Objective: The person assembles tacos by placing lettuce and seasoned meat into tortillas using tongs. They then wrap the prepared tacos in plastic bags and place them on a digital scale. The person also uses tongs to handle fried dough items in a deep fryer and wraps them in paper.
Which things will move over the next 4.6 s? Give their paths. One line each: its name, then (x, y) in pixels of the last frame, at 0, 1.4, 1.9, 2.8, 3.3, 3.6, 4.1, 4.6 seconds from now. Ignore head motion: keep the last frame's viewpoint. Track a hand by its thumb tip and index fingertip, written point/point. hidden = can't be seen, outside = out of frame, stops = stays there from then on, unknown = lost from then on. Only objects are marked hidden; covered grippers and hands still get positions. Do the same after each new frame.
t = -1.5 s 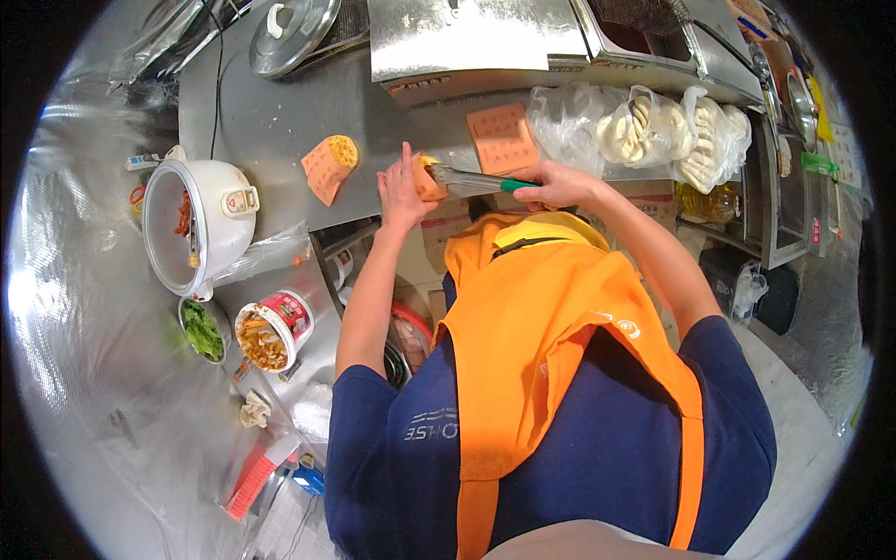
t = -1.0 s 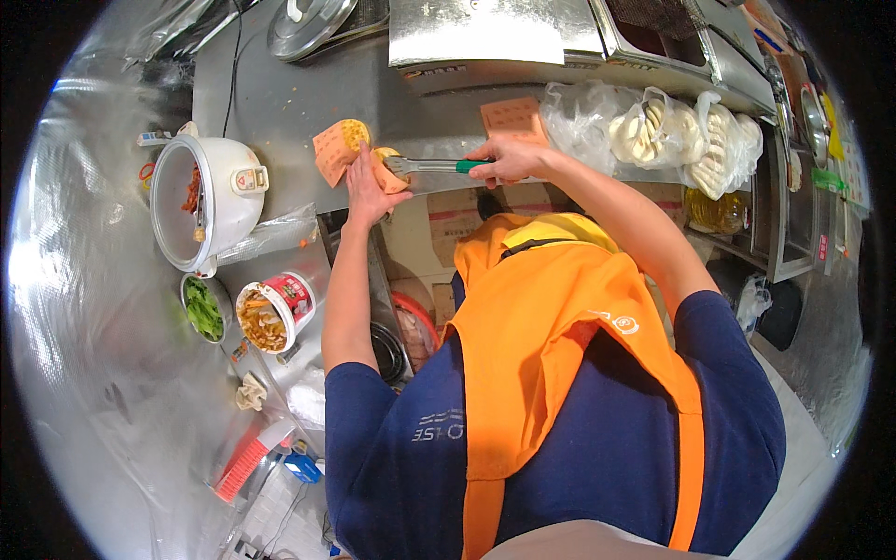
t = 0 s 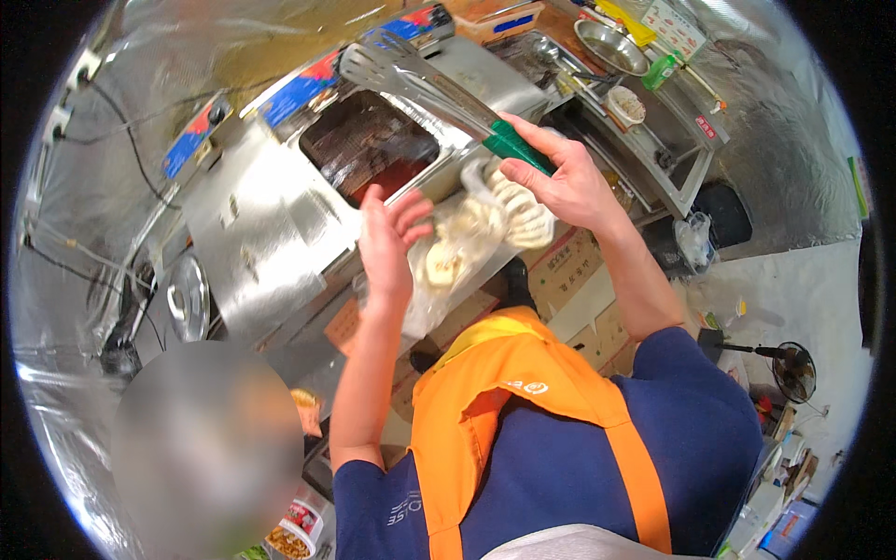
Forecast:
metal tongs with green handle: (441, 101) (547, 39) stops
fried bun in orange paper sleeve: hidden (298, 415) (298, 415) (298, 415) (298, 415) (307, 398) (278, 417) (283, 410)
fried bun in orange paper sleeve: (305, 410) (305, 410) (305, 410) (305, 410) (305, 410) (305, 410) (305, 410) (239, 422)
rectangular steel fryer lid: (255, 231) (255, 231) (268, 253) (367, 155) stops
left hand: (376, 202)/(392, 190) (301, 192)/(298, 195) (258, 252)/(252, 252) (369, 162)/(360, 160) (342, 390)/(295, 386) (329, 410)/(281, 383) (301, 421)/(260, 391) (282, 403)/(238, 381)
right hand: (502, 170)/(501, 122) (640, 126)/(635, 128) (628, 189)/(623, 188) (572, 151)/(564, 149) (384, 345)/(374, 338) (347, 391)/(345, 379) (302, 430)/(275, 376) (302, 427)/(284, 375)

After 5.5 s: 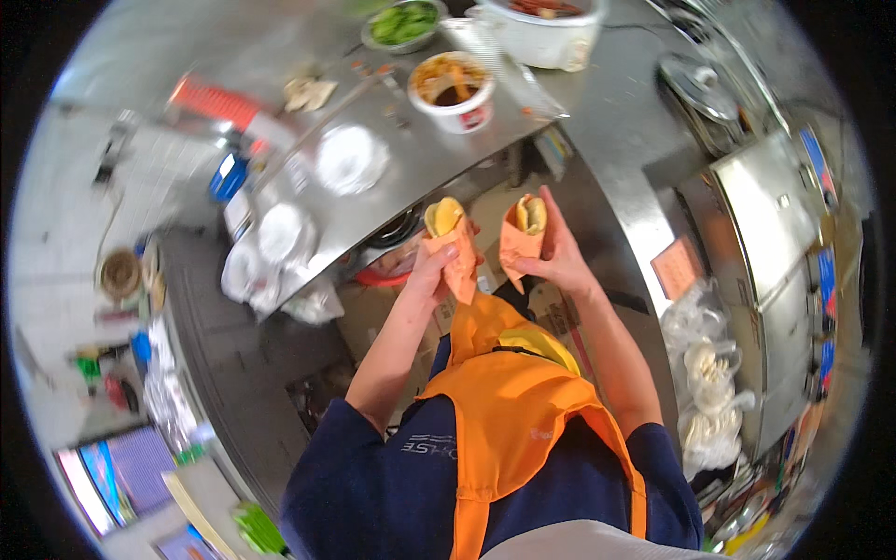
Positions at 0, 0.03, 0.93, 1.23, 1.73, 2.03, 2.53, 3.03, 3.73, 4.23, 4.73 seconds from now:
fried bun in orange paper sleeve: (524, 235) (487, 244) (202, 366) (181, 361) (171, 357) (164, 354) (165, 347) (157, 352) (161, 355) (162, 354) (172, 351)
fried bun in orange paper sleeve: (451, 245) (421, 261) (209, 383) (191, 377) (182, 374) (176, 372) (172, 366) (170, 373) (167, 378) (171, 375) (177, 376)
left hand: (449, 250)/(460, 223) (425, 263)/(437, 235) (197, 386)/(206, 364) (174, 381)/(187, 361) (164, 378)/(176, 360) (160, 377)/(171, 355) (157, 369)/(165, 350) (151, 371)/(160, 356) (150, 378)/(156, 362) (152, 377)/(159, 360) (158, 378)/(172, 358)
right hand: (513, 266)/(536, 193) (491, 278)/(511, 200) (202, 376)/(194, 341) (176, 368)/(175, 349) (159, 356)/(166, 352) (152, 363)/(161, 350) (154, 362)/(162, 346) (141, 367)/(155, 355) (148, 377)/(153, 335) (144, 376)/(160, 337) (156, 370)/(172, 327)

